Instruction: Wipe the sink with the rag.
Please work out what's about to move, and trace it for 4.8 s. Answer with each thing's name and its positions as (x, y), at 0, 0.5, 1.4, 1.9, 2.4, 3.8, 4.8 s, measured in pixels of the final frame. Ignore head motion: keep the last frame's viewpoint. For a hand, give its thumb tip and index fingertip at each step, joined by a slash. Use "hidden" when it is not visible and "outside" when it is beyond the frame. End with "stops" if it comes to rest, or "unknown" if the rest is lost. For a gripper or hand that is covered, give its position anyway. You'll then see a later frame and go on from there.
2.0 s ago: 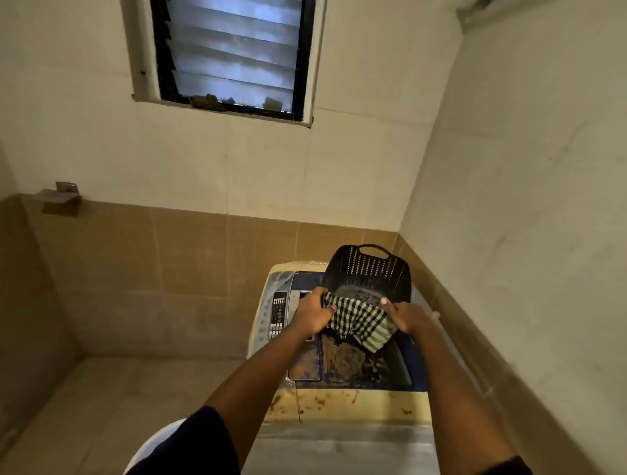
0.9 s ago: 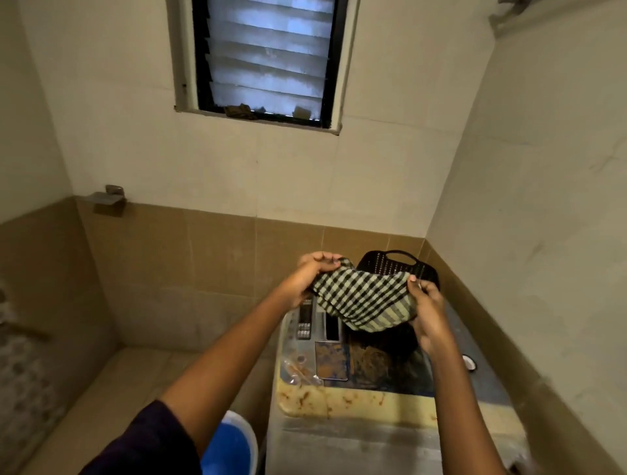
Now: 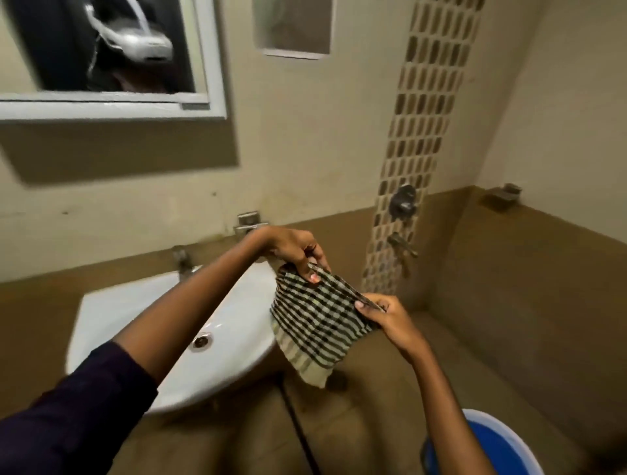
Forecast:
green and black checkered rag: (317, 319) (242, 316) (252, 322) (241, 284) (201, 281) (68, 377) (248, 329)
left hand: (312, 283)/(326, 277) (223, 281)/(225, 278) (223, 330)/(231, 330) (189, 310)/(197, 309) (125, 299)/(134, 300) (43, 336)/(39, 339) (59, 363)/(54, 340)
right hand: (356, 307)/(345, 303) (262, 293)/(260, 303) (245, 336)/(270, 310) (244, 278)/(262, 279) (179, 295)/(186, 278) (37, 399)/(38, 374) (240, 343)/(240, 348)

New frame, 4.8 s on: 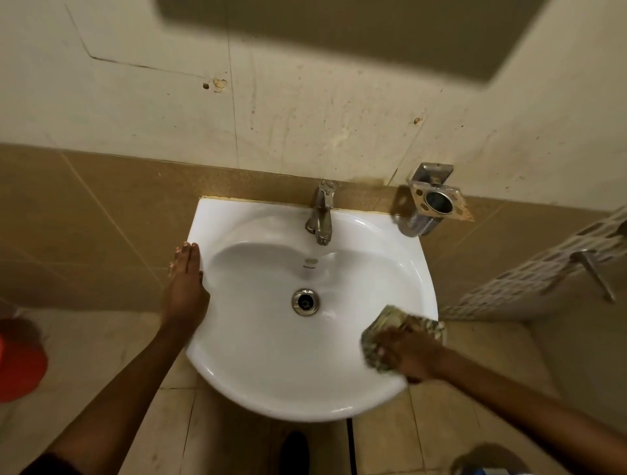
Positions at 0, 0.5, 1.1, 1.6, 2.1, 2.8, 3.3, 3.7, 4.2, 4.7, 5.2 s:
green and black checkered rag: (397, 331) (329, 283) (263, 344) (350, 299) (241, 268) (231, 307) (259, 345) (318, 321) (375, 299) (317, 379) (366, 362)
left hand: (190, 275)/(189, 244) (193, 270)/(191, 241) (194, 272)/(192, 241) (194, 272)/(191, 241) (199, 267)/(191, 240) (199, 264)/(190, 245) (204, 263)/(193, 242) (202, 263)/(191, 242) (203, 259)/(193, 239) (202, 263)/(191, 243) (203, 267)/(193, 247)
right hand: (385, 348)/(377, 347) (336, 302)/(319, 291) (248, 353)/(235, 337) (325, 291)/(339, 279) (242, 264)/(280, 254) (222, 324)/(214, 299) (266, 363)/(248, 341) (307, 332)/(297, 324) (356, 319)/(341, 307) (323, 394)/(293, 378) (343, 367)/(335, 363)

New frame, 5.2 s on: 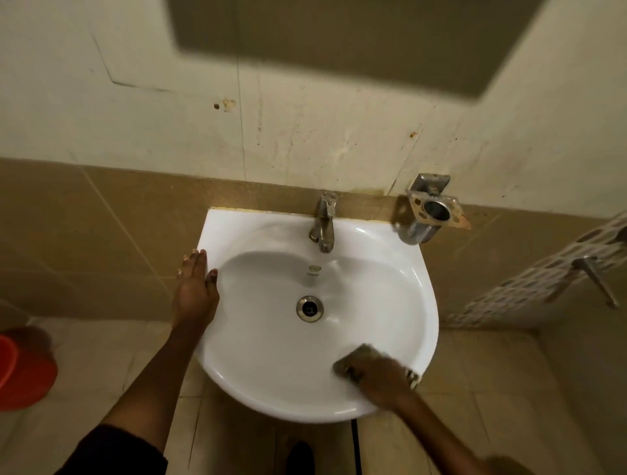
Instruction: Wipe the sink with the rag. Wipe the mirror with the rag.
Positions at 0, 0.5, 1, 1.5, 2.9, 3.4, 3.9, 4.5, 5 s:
green and black checkered rag: (368, 364) (356, 304) (328, 284) (369, 200) hidden hidden hidden hidden hidden
left hand: (210, 272)/(200, 253) (269, 256)/(285, 254) (357, 245)/(358, 232) (368, 142)/(354, 146) unknown
right hand: (346, 370)/(339, 366) (355, 284)/(337, 284) (349, 260)/(381, 206) (437, 108)/(434, 97) unknown

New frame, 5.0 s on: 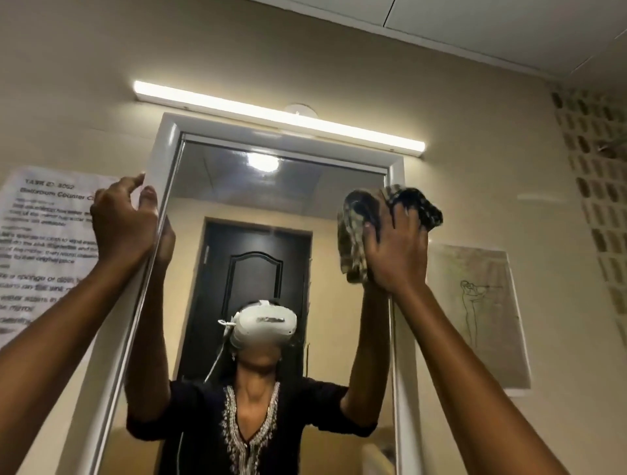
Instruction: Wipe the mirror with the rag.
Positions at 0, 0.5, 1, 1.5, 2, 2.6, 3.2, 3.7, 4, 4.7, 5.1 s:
green and black checkered rag: (382, 227) (372, 267) (212, 262) (374, 411) (211, 218) (139, 421) (128, 474) (334, 454) (179, 384) (390, 348) outside
left hand: (146, 186)/(139, 171) (146, 181)/(145, 161) (135, 183)/(153, 175) (146, 188)/(156, 178) (108, 178)/(151, 182) (145, 229)/(143, 194) (147, 212)/(134, 190) (148, 224)/(141, 200) (138, 218)/(138, 195) (161, 222)/(145, 201) (165, 220)/(148, 202)
right hand: (369, 224)/(382, 198) (347, 254)/(367, 223) (181, 263)/(181, 220) (343, 393)/(363, 360) (168, 218)/(181, 182) (113, 436)/(93, 375) outside/(89, 427) (309, 429)/(333, 429) (141, 392)/(144, 336) (381, 349)/(385, 308) outside

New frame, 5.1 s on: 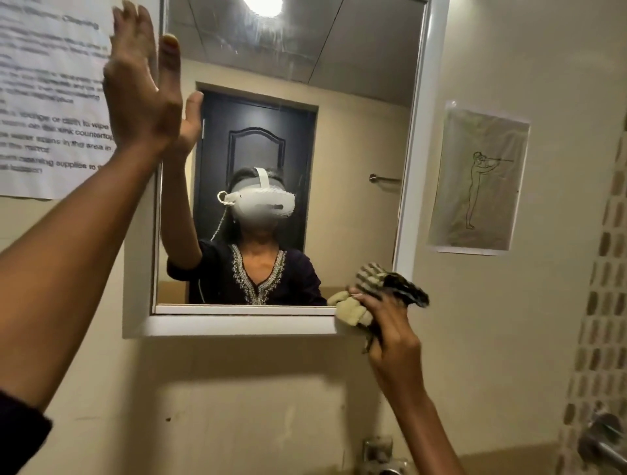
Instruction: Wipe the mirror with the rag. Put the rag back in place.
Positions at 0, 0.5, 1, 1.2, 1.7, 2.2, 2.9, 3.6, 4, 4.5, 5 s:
green and black checkered rag: (378, 297) (165, 320) (359, 330) (404, 340) (396, 294) (381, 378) outside hidden hidden hidden hidden
left hand: (166, 36)/(137, 13) (159, 71)/(108, 30) (171, 77)/(140, 47) (172, 56)/(131, 21) unknown
right hand: (374, 326)/(358, 289) (158, 338)/(134, 332) (342, 345)/(338, 350) (406, 346)/(390, 348) (401, 316)/(395, 278) (396, 399)/(383, 354) outside unknown

